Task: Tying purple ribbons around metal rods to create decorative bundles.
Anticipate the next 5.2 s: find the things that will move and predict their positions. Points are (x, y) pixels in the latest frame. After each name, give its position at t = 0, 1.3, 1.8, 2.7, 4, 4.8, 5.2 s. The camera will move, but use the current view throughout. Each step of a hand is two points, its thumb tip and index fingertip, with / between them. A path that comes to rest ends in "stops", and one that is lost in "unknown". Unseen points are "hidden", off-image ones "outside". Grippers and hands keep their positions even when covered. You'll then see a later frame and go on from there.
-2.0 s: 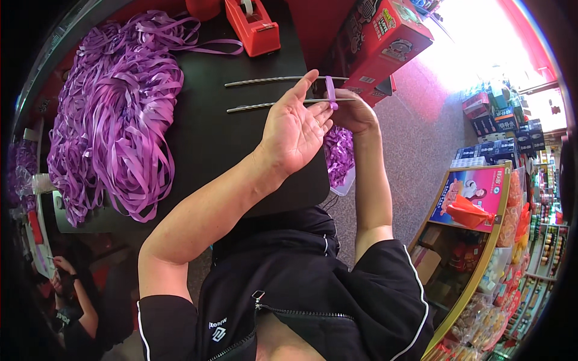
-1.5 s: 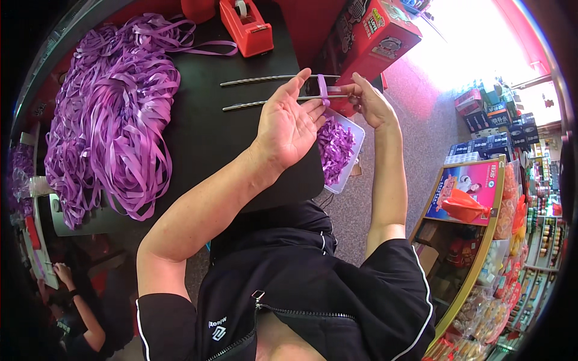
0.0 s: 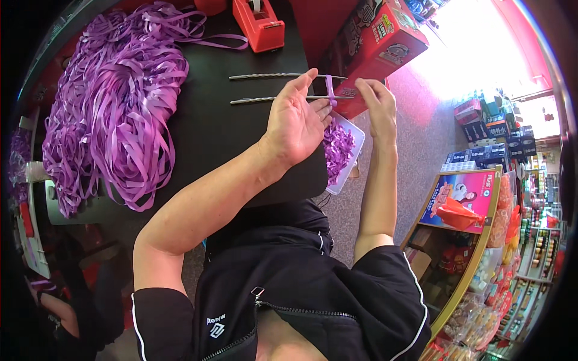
purple ribbon: (331, 90) (332, 89) (334, 87) (332, 88) (361, 101) hidden hidden
right hand: (354, 84)/(353, 86) (336, 84)/(344, 90) (342, 87)/(344, 89) (337, 86)/(339, 90) (362, 89)/(357, 82) (383, 79)/(378, 70) (176, 68)/(164, 60)

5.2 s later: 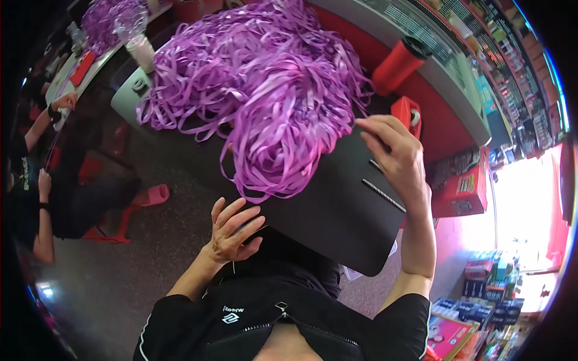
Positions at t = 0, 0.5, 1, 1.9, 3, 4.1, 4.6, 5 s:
purple ribbon: hidden (304, 110) (360, 243) (432, 267) (410, 200) (404, 200) (404, 201) (399, 201)
left hand: (259, 235)/(263, 222) (262, 222)/(263, 216) (254, 221)/(260, 216) (440, 262)/(433, 266) (419, 193)/(422, 191) (413, 194)/(411, 190) stops
right hand: (366, 135)/(363, 121) (308, 105)/(321, 106) (442, 330)/(428, 333) (441, 270)/(437, 264) (407, 201)/(402, 196) (405, 199)/(404, 195) (401, 198)/(400, 193) (392, 199)/(392, 194)

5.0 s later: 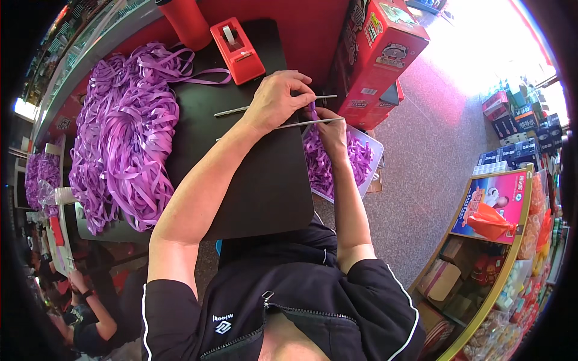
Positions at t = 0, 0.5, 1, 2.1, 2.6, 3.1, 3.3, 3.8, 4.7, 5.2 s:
purple ribbon: (313, 112) (312, 119) (310, 135) (313, 122) (310, 129) (310, 130) (311, 130) (320, 131) (316, 119) (314, 138)
right hand: (310, 114)/(310, 109) (315, 146)/(316, 144) (309, 173)/(307, 173) (320, 144)/(323, 143) (312, 155)/(310, 154) (315, 159)/(319, 157) (315, 167)/(316, 163) (325, 218)/(327, 215) (318, 149)/(325, 142) (317, 186)/(319, 182)

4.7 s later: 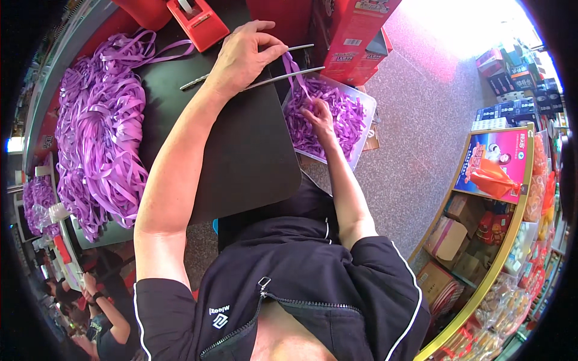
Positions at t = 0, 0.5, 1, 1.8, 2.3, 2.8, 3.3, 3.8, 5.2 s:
purple ribbon: (296, 77) (296, 97) (299, 116) (301, 133) (318, 138) (320, 142) outside (288, 33) (295, 72)
left hand: (282, 49)/(277, 46) (281, 47)/(276, 44) (282, 46)/(279, 43) (286, 47)/(285, 44) (290, 47)/(288, 45) (289, 48)/(290, 46) (288, 55)/(291, 49) (275, 63)/(281, 53) (273, 59)/(278, 50)
right hand: (303, 109)/(311, 102) (307, 149)/(310, 144) (313, 182)/(312, 178) (320, 216)/(314, 212) (344, 223)/(335, 219) (352, 261)/(347, 253) unknown

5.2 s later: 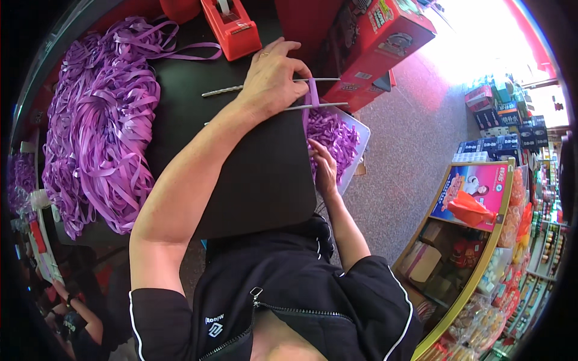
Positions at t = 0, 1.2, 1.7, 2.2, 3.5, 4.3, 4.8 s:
purple ribbon: (312, 97) (327, 70) (315, 74) (319, 90) (314, 100) stops
left hand: (300, 83)/(305, 75) (305, 83)/(309, 74) (303, 86)/(306, 75) (305, 84)/(310, 74) (317, 93)/(321, 94) (275, 58)/(306, 71) (279, 70)/(315, 70)
right hand: (318, 153)/(312, 139) (378, 49)/(358, 16) (338, 40)/(325, 25) (334, 99)/(323, 87) (344, 110)/(333, 99) (336, 62)/(328, 53) (250, 6)/(257, 17)

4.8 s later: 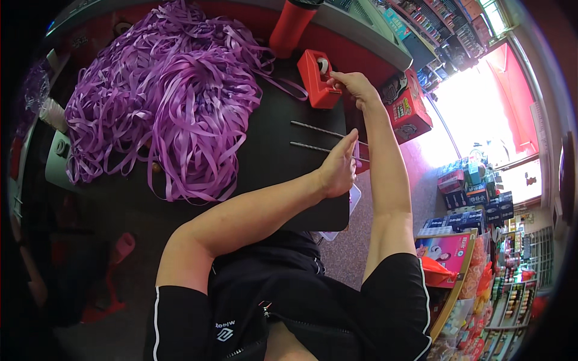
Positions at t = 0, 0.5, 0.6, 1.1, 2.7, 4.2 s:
piece of clear tape: (331, 79) (337, 75) (339, 77) (335, 86) (326, 95) (361, 143)
left hand: (352, 128)/(357, 135) (352, 128)/(356, 138) (352, 129)/(356, 138) (354, 126)/(363, 132) (345, 117)/(369, 135) (359, 142)/(358, 144)
right hand: (331, 74)/(330, 83) (344, 70)/(345, 76) (347, 76)/(347, 82) (341, 85)/(339, 91) (325, 100)/(323, 100) (373, 142)/(361, 143)

